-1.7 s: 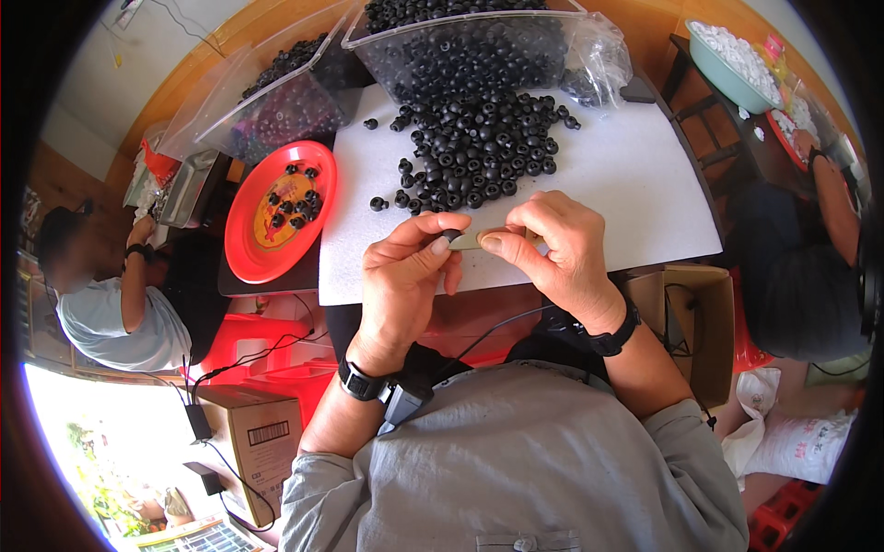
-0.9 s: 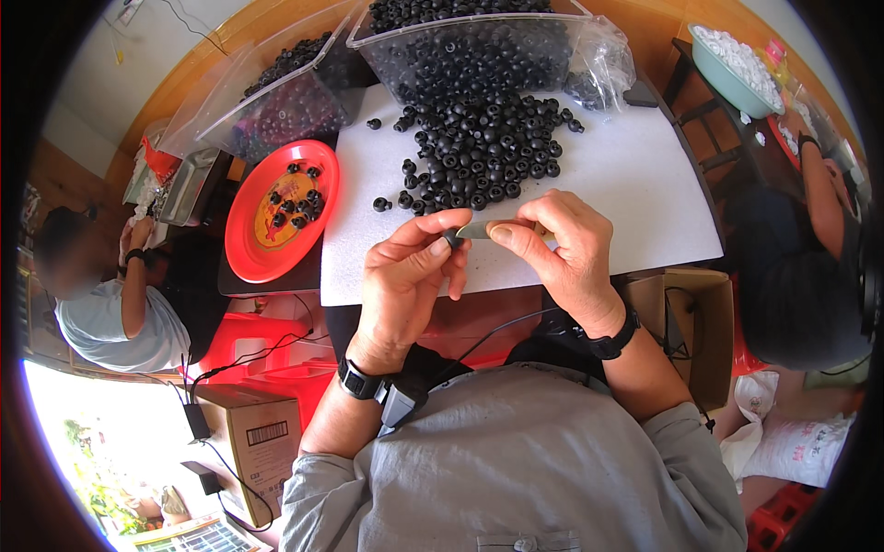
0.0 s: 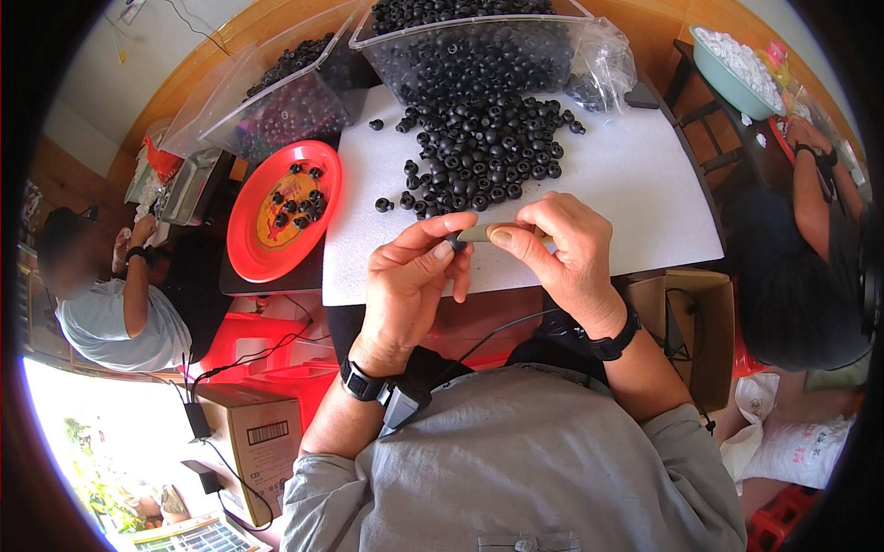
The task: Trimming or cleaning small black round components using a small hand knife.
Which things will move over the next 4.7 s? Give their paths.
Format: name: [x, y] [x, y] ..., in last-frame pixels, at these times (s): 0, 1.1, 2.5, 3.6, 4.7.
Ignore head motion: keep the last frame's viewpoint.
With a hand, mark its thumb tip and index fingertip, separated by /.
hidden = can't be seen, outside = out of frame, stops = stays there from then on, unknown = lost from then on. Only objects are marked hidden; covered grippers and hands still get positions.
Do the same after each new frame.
small black round component: [456, 240] [388, 220] hidden hidden hidden
small black round component: hidden hidden [379, 209] [446, 240] [442, 241]
left hand: [444, 240]/[464, 219] [378, 227]/[387, 198] [376, 218]/[377, 200] [434, 234]/[451, 212] [432, 238]/[449, 214]

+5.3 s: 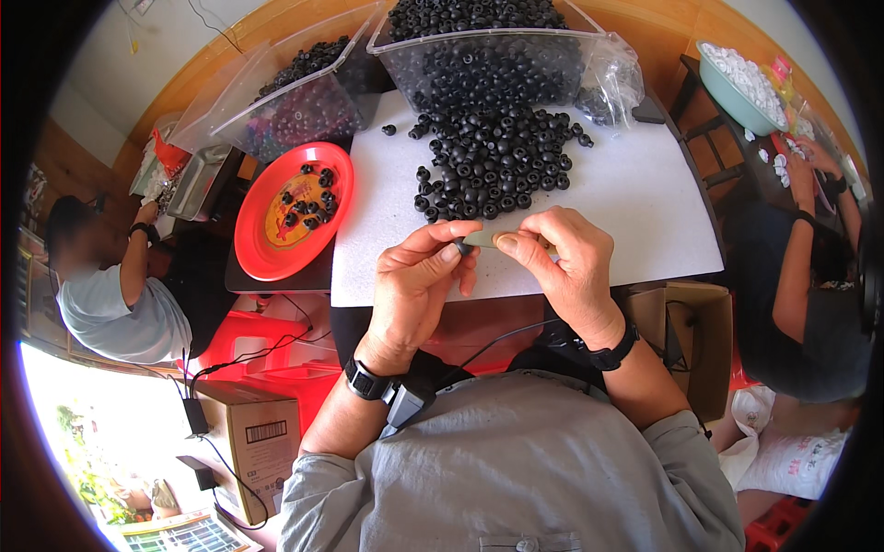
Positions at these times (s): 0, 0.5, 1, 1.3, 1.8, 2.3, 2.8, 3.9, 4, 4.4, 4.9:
small hand knife: [497, 237] [520, 246] [514, 252] [509, 262] [513, 264] [508, 269] [510, 263] [481, 256] [479, 250] [479, 243] [487, 241]
small black round component: [463, 247] [389, 217] hidden hidden hidden hidden hidden hidden hidden hidden hidden
small black round component: [423, 172] [423, 172] [423, 172] [426, 175] [406, 193] [420, 233] [423, 229] [422, 244] [427, 248] [445, 254] [452, 253]
left hand: [453, 248]/[471, 227] [379, 224]/[387, 196] [400, 181]/[424, 157] [414, 182]/[431, 166] [403, 199]/[409, 187] [416, 247]/[421, 223] [425, 240]/[422, 219] [407, 244]/[426, 227] [412, 248]/[432, 232] [429, 252]/[449, 233] [440, 253]/[460, 231]
right hand: [501, 237]/[531, 242] [523, 247]/[551, 248] [518, 252]/[549, 252] [514, 261]/[543, 262] [519, 265]/[549, 262] [512, 271]/[542, 268] [513, 263]/[545, 262] [485, 253]/[514, 257] [483, 249]/[509, 252] [483, 244]/[509, 250] [491, 240]/[516, 245]

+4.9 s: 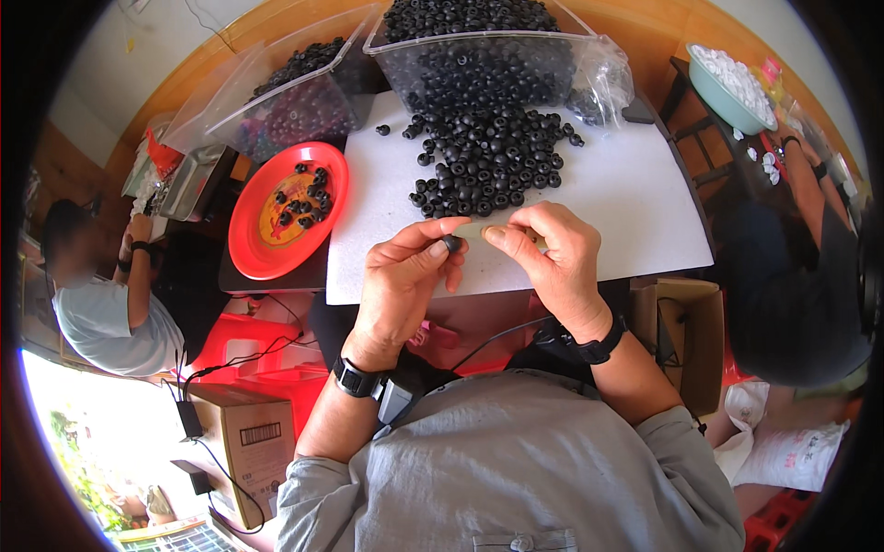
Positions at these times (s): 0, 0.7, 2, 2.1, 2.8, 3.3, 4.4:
small hand knife: [486, 230] [480, 251] [496, 242] [497, 243] [511, 249] [509, 260] [512, 244]
small black round component: [452, 243] [451, 240] [423, 219] [405, 208] hidden hidden hidden
small black round component: hidden hidden hidden hidden [466, 209] [458, 223] [463, 255]
left hand: [441, 242]/[460, 221] [442, 238]/[457, 221] [414, 224]/[425, 201] [392, 214]/[400, 189] [454, 220]/[466, 200] [450, 237]/[461, 212] [460, 264]/[467, 246]
right hand: [491, 229]/[514, 234] [487, 242]/[512, 245] [499, 241]/[528, 239] [500, 241]/[530, 239] [512, 245]/[541, 242] [513, 256]/[540, 253] [518, 243]/[539, 250]

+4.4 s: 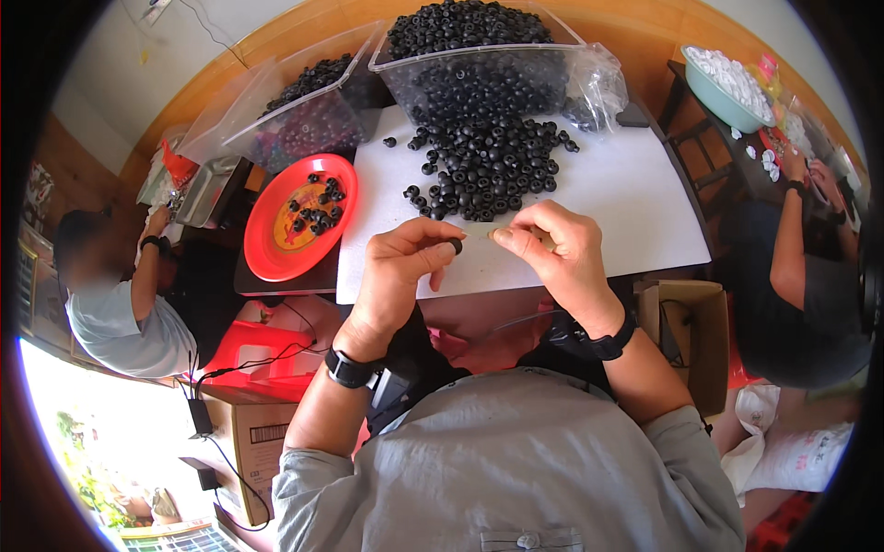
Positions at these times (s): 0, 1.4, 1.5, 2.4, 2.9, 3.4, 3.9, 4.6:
small hand knife: [495, 233] [493, 229] [487, 254] [483, 230] [502, 236] [509, 240] [523, 247] hidden
small black round component: [454, 246] [465, 239] [465, 238] [454, 235] [357, 190] hidden hidden hidden
left hand: [451, 253]/[458, 238] [457, 235]/[469, 217] [458, 236]/[469, 219] [447, 232]/[459, 215] [353, 196]/[357, 177] [444, 205]/[446, 190] [423, 220]/[429, 206] [625, 219]/[613, 217]
right hand: [500, 232]/[520, 239] [494, 235]/[519, 237] [492, 245]/[517, 245] [488, 230]/[514, 231] [503, 238]/[530, 233] [510, 240]/[537, 237] [535, 248]/[559, 242] [661, 268]/[674, 255]

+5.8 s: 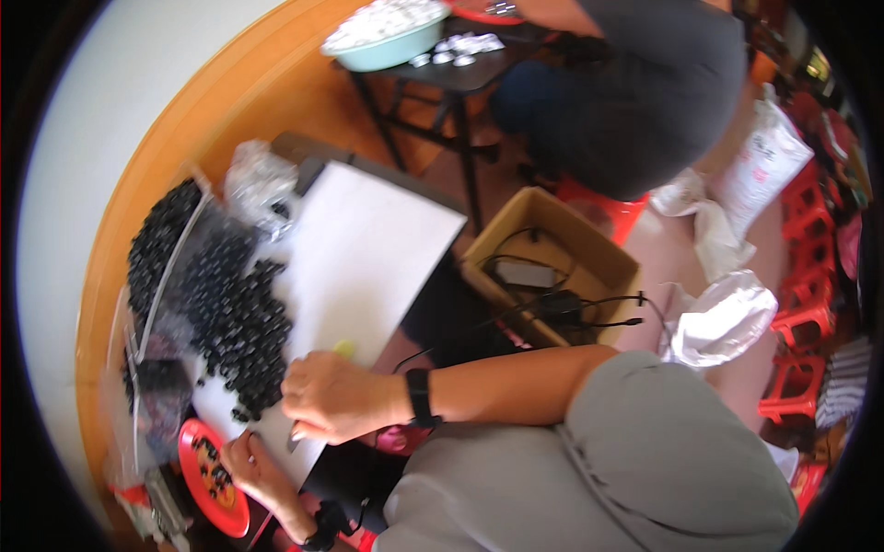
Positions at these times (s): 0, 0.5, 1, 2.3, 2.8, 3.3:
small hand knife: [296, 436] [270, 430] [230, 464] [225, 438] stops
small black round component: [254, 436] [236, 431] [208, 460] [203, 470] stops
left hand: [250, 437]/[247, 430] [231, 437]/[228, 428] [213, 465]/[206, 459] [209, 474]/[200, 467] [203, 469]/[195, 460] [202, 470]/[196, 463]
right hand: [302, 432]/[312, 414] [278, 426]/[286, 411] [235, 462]/[242, 448] [227, 436]/[221, 427] stops

